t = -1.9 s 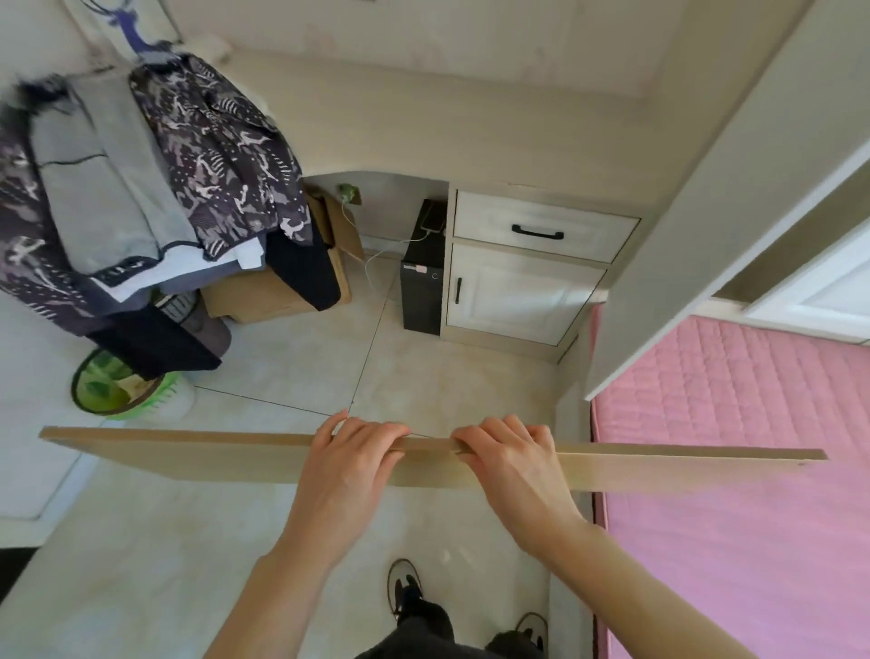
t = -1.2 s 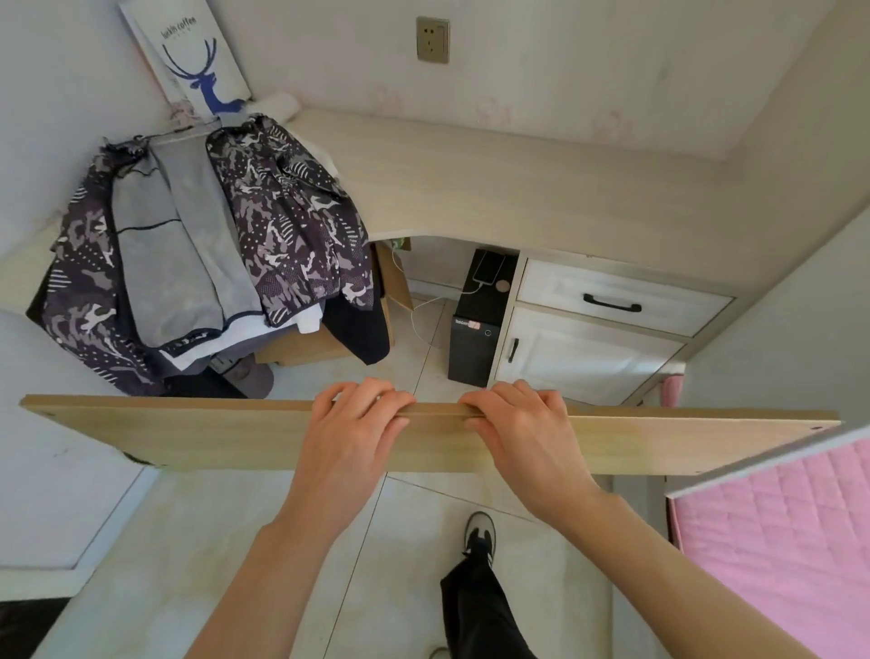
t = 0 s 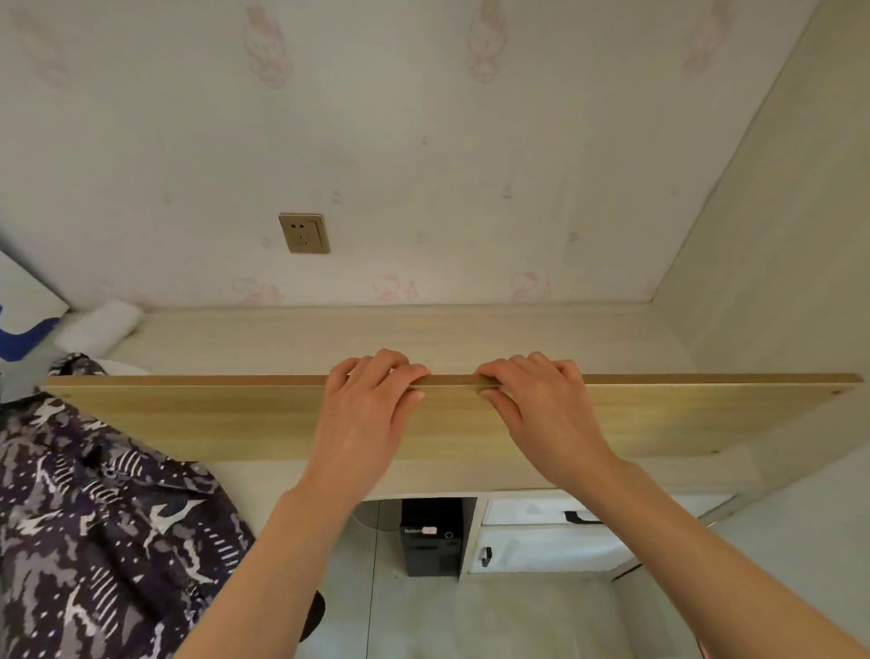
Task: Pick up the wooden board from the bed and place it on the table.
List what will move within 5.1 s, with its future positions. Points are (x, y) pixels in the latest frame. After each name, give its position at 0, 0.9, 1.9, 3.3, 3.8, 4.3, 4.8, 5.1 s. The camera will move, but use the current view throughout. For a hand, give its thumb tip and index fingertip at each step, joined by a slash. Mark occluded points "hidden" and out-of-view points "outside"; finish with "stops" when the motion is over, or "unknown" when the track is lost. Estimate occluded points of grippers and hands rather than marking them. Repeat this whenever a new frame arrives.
long wooden board: (453, 419) (453, 383) (440, 370) (434, 402) (419, 388) stops
left hand: (417, 385)/(422, 371) (420, 351)/(429, 344) (405, 343)/(405, 318) (396, 394)/(376, 372) (380, 432)/(360, 408) (360, 416)/(344, 394) stops
right hand: (485, 392)/(482, 379) (468, 346)/(458, 342) (448, 316)/(442, 317) (458, 383)/(454, 362) (497, 419)/(500, 400) (474, 401)/(479, 385) (472, 405)/(478, 389) (474, 406)/(483, 378)

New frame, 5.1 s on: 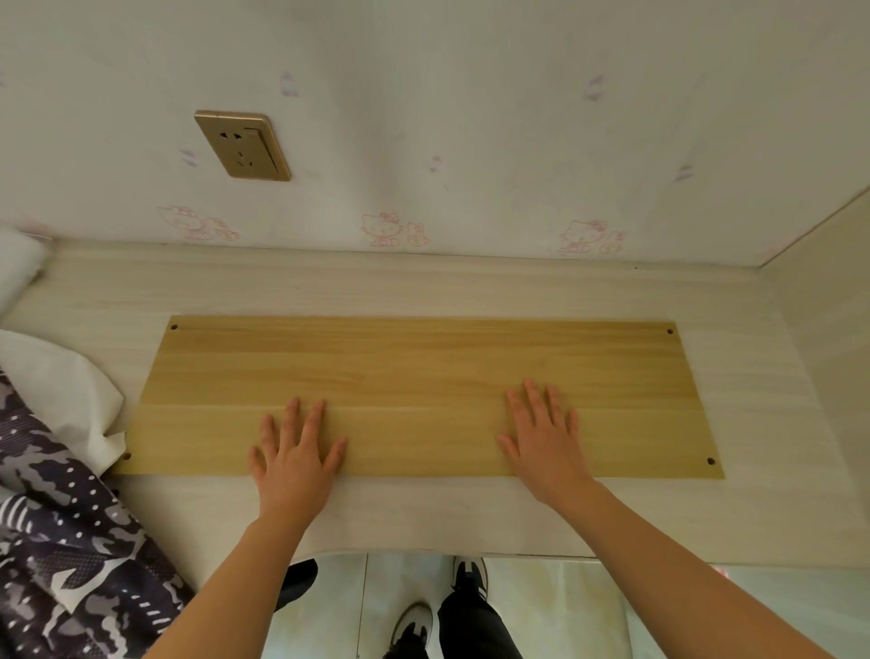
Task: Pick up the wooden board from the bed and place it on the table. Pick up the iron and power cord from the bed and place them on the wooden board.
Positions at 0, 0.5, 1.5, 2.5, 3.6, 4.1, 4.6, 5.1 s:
left hand: (340, 437)/(316, 401) (386, 490)/(395, 451) outside unknown
right hand: (499, 430)/(514, 386) (505, 505)/(525, 464) outside unknown

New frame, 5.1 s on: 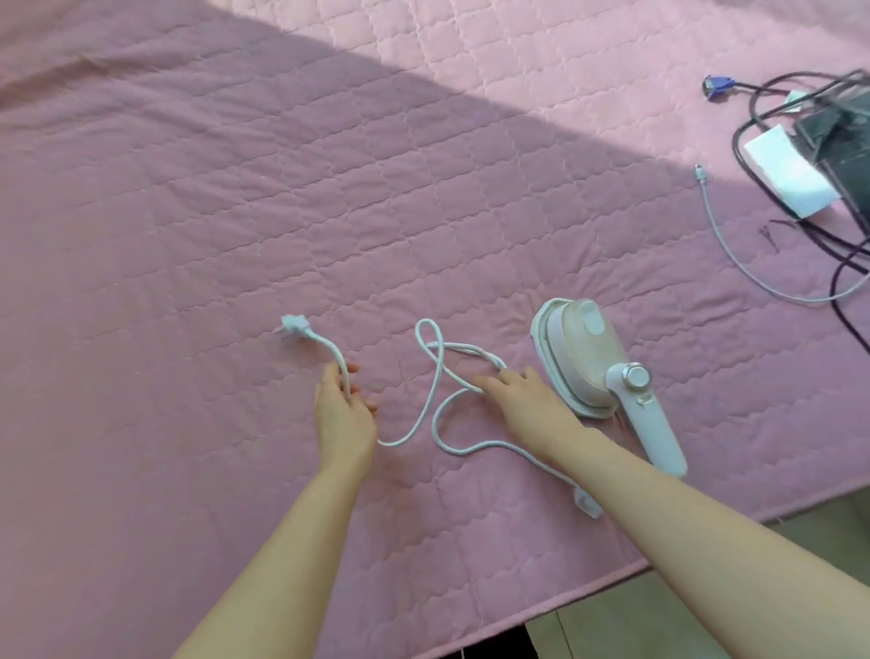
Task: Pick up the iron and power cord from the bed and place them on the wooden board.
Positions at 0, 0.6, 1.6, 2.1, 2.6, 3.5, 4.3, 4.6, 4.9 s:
small cream handheld iron: (612, 372) (612, 372) (606, 367) (603, 368) (620, 365) (667, 372) (516, 406) (178, 634) hidden
cream iron resting tray: (559, 364) (559, 364) (559, 364) (559, 364) (557, 354) (549, 353) (278, 411) outside hidden
white power cord with plug: (438, 382) (471, 417) (492, 399) (465, 395) (517, 393) (503, 393) (236, 512) outside outside
left hand: (343, 401)/(360, 370) (443, 434)/(455, 405) (494, 383)/(501, 394) (468, 372)/(468, 369) (529, 384)/(538, 386) (537, 381)/(533, 383) (236, 512)/(216, 531) outside unknown
right hand: (512, 399)/(473, 373) (523, 451)/(514, 432) (610, 423)/(647, 376) (620, 407)/(647, 403) (645, 406)/(671, 415) (692, 413)/(722, 425) (605, 594)/(731, 612) unknown

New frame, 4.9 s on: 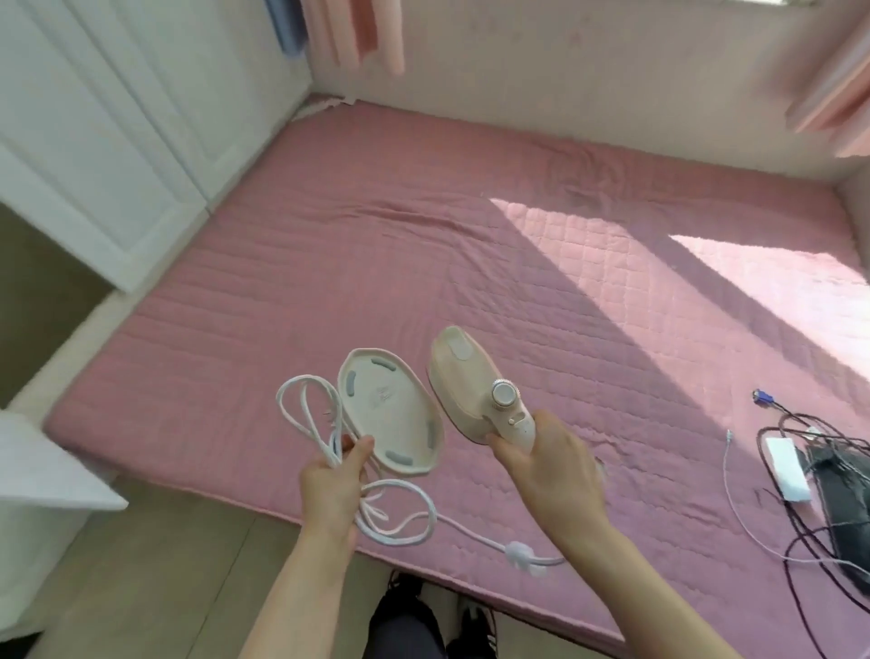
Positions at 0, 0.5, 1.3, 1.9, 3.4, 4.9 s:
small cream handheld iron: (485, 395) (347, 507) outside outside outside outside
cream iron resting tray: (390, 410) (225, 610) outside outside outside outside
white power cord with plug: (356, 469) outside outside outside outside outside
left hand: (374, 440)/(367, 453) (223, 652)/outside outside outside outside outside
right hand: (498, 429)/(523, 443) (381, 553)/(415, 555) outside outside outside outside

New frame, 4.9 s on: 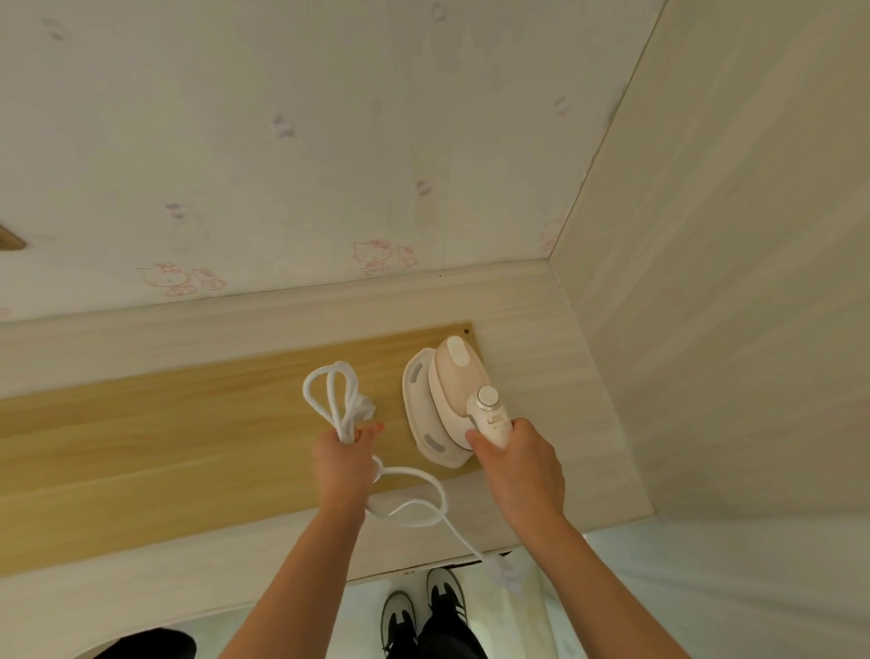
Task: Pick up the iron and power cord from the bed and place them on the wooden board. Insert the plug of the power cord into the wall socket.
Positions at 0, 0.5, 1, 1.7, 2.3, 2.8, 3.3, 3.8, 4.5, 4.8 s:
small cream handheld iron: (473, 395) (454, 400) (437, 397) (445, 381) stops
white power cord with plug: (370, 452) (315, 459) (283, 463) (219, 486) (46, 534) outside (73, 448) outside outside outside
left hand: (375, 425)/(379, 427) (320, 430)/(332, 431) (285, 430)/(299, 430) (214, 443)/(223, 453) outside/(5, 482) outside outside outside outside outside
right hand: (471, 427)/(498, 438) (440, 434)/(467, 442) (418, 434)/(446, 440) (323, 429)/(331, 388) (87, 538)/(118, 544) (33, 484)/(25, 508) (211, 445)/(207, 466) outside outside outside

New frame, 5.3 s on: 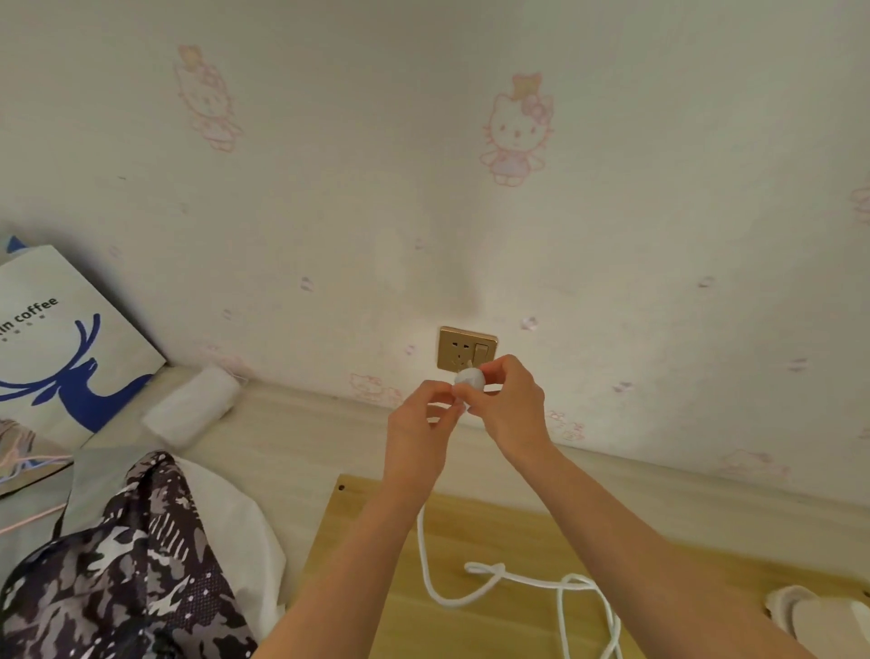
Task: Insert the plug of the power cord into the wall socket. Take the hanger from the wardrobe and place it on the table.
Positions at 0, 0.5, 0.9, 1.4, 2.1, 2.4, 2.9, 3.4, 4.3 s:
white power cord with plug: (489, 573) (483, 574) (484, 574) (483, 575) (483, 577) (482, 576) (482, 572) (505, 555) (505, 555)
left hand: (460, 401)/(462, 391) (450, 386)/(449, 374) (452, 378)/(452, 362) (454, 373)/(452, 361) (446, 372)/(448, 359) (445, 373)/(450, 360) (445, 374)/(447, 363) (434, 427)/(438, 414) outside
right hand: (456, 385)/(478, 373) (456, 378)/(469, 367) (461, 380)/(466, 366) (465, 371)/(466, 363) (463, 373)/(466, 360) (464, 372)/(466, 361) (461, 372)/(465, 360) (490, 448)/(496, 433) outside

